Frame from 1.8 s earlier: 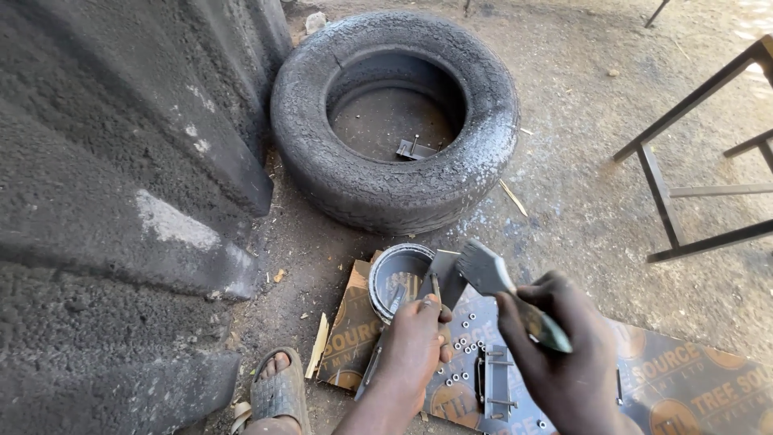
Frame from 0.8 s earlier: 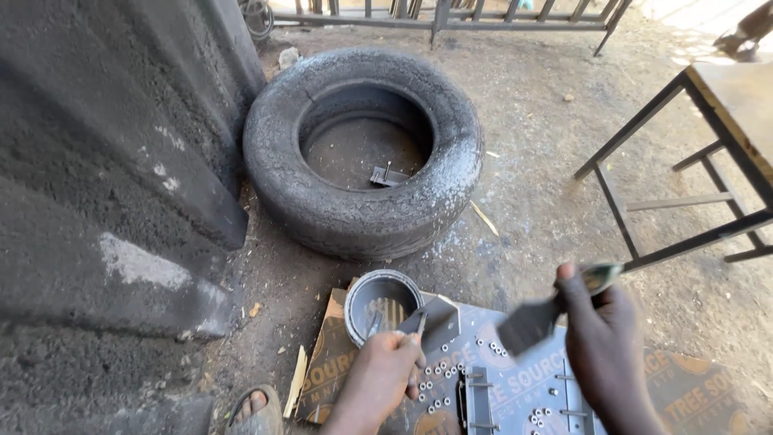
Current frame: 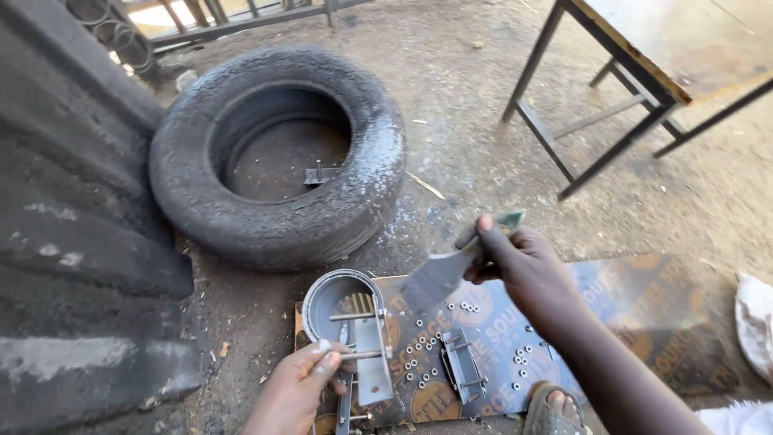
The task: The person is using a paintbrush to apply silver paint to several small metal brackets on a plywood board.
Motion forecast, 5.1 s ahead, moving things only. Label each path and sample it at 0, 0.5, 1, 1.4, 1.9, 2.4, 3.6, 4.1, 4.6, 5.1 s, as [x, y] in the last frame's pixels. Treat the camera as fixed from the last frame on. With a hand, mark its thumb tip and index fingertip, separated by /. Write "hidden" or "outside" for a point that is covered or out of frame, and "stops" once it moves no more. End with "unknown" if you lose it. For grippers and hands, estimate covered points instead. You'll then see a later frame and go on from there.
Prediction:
green-handled paintbrush: [459, 261] [416, 295] [410, 306] [405, 315] [421, 296] [407, 314] [410, 298] [406, 301] [409, 292] [401, 296]
metal angle bracket with two bolts: [370, 350] [346, 314] [344, 304] [342, 306] [335, 324] [344, 326] [342, 337] [335, 324] [335, 325] [334, 333]
left hand: [338, 358]/[351, 356] [299, 332]/[314, 326] [296, 330]/[309, 334] [298, 333]/[313, 328] [300, 333]/[316, 326] [311, 335]/[323, 331] [311, 335]/[327, 327] [299, 328]/[315, 321] [301, 328]/[314, 320] [303, 329]/[321, 341]
right hand: [480, 221]/[456, 249] [416, 281]/[402, 287] [429, 280]/[403, 294] [419, 289]/[401, 307] [425, 273]/[409, 303] [408, 301]/[397, 316] [419, 290]/[401, 292] [415, 279]/[408, 301] [428, 268]/[408, 284] [417, 276]/[400, 289]

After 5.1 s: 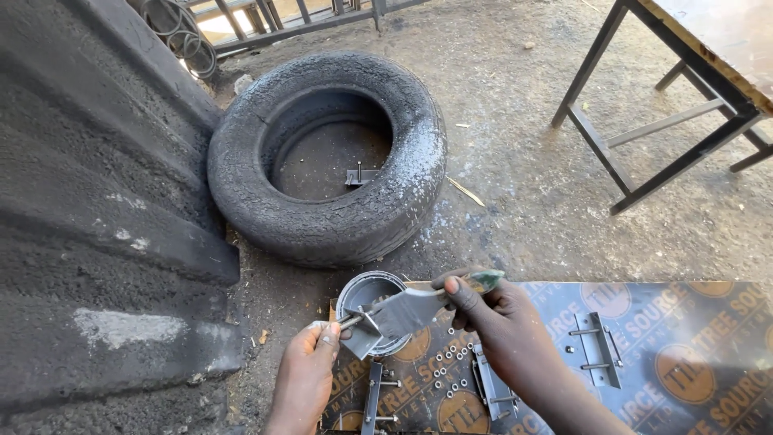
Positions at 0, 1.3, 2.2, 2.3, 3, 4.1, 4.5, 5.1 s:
green-handled paintbrush: [432, 301] [480, 274] [447, 330] [449, 329] [517, 370] [604, 329] [603, 340] [574, 369]
metal angle bracket with two bolts: [365, 331] [373, 340] [385, 359] [378, 362] [413, 349] [536, 336] stops
metal angle bracket with two bolts: [600, 350] [600, 350] [600, 350] [600, 350] [600, 350] [594, 341] [587, 342] [495, 309]
left hand: [336, 324]/[353, 337] [342, 329]/[359, 348] [364, 342]/[363, 370] [365, 348]/[355, 378] [418, 372]/[422, 386] [416, 374]/[416, 386] [406, 364]/[398, 365] [457, 371]/[443, 374]
right hand: [450, 282]/[432, 294] [456, 279]/[473, 302] [434, 341]/[428, 321] [432, 338]/[433, 323] [448, 380]/[444, 384] [602, 328]/[615, 337] [596, 343]/[603, 353] [502, 301]/[525, 321]

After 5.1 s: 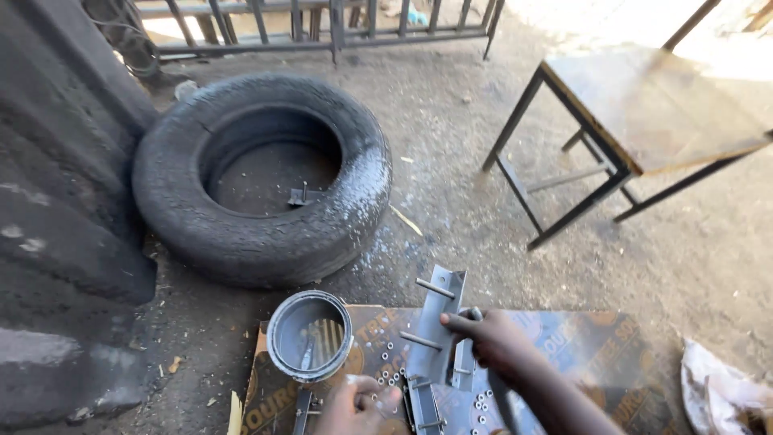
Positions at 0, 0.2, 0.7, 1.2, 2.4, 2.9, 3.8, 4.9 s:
green-handled paintbrush: [498, 384] [434, 400] [366, 404] [360, 409] [421, 320] [423, 308] [454, 286] [440, 314]
metal angle bracket with two bolts: [435, 326] [392, 329] [349, 315] [340, 316] [306, 306] [315, 305] [307, 304] [252, 291]
left hand: [395, 388]/[379, 395] [406, 387]/[396, 381] [351, 346]/[353, 339] [336, 336]/[340, 332] [290, 326]/[297, 324] [299, 325]/[303, 320] [281, 327]/[270, 338] [224, 322]/[232, 309]
right hand: [439, 321]/[458, 340] [405, 325]/[410, 349] [352, 319]/[374, 337] [347, 322]/[361, 348] [439, 292]/[441, 312] [441, 285]/[450, 298] [469, 271]/[475, 285] [499, 293]/[462, 300]

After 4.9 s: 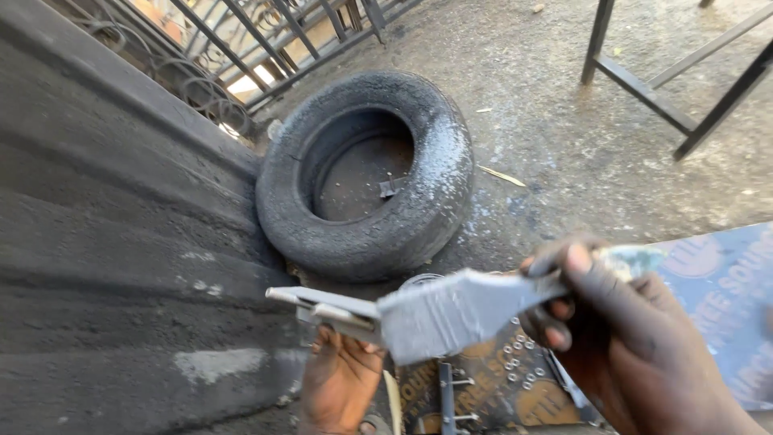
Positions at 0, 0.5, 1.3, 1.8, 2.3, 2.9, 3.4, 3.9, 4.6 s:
green-handled paintbrush: [507, 296] [566, 257] [547, 369] [546, 372] [561, 376] hidden hidden [591, 300] [524, 383]
metal angle bracket with two bolts: [332, 309] [444, 354] [416, 339] [427, 342] [444, 351] [651, 297] stops
left hand: [332, 332]/[335, 319] [437, 351]/[423, 373] [434, 340]/[416, 374] [438, 339]/[438, 367] [447, 336]/[455, 366] [483, 335]/[480, 371] [473, 339]/[473, 352] [440, 312]/[450, 325] [409, 334]/[422, 348]
right hand: [575, 257]/[531, 274] [532, 267]/[559, 290] [474, 362]/[461, 358] [478, 373]/[463, 362] [489, 360]/[482, 353] [650, 302]/[669, 313] [660, 303]/[679, 318] [572, 278]/[573, 291] [531, 377]/[530, 377]

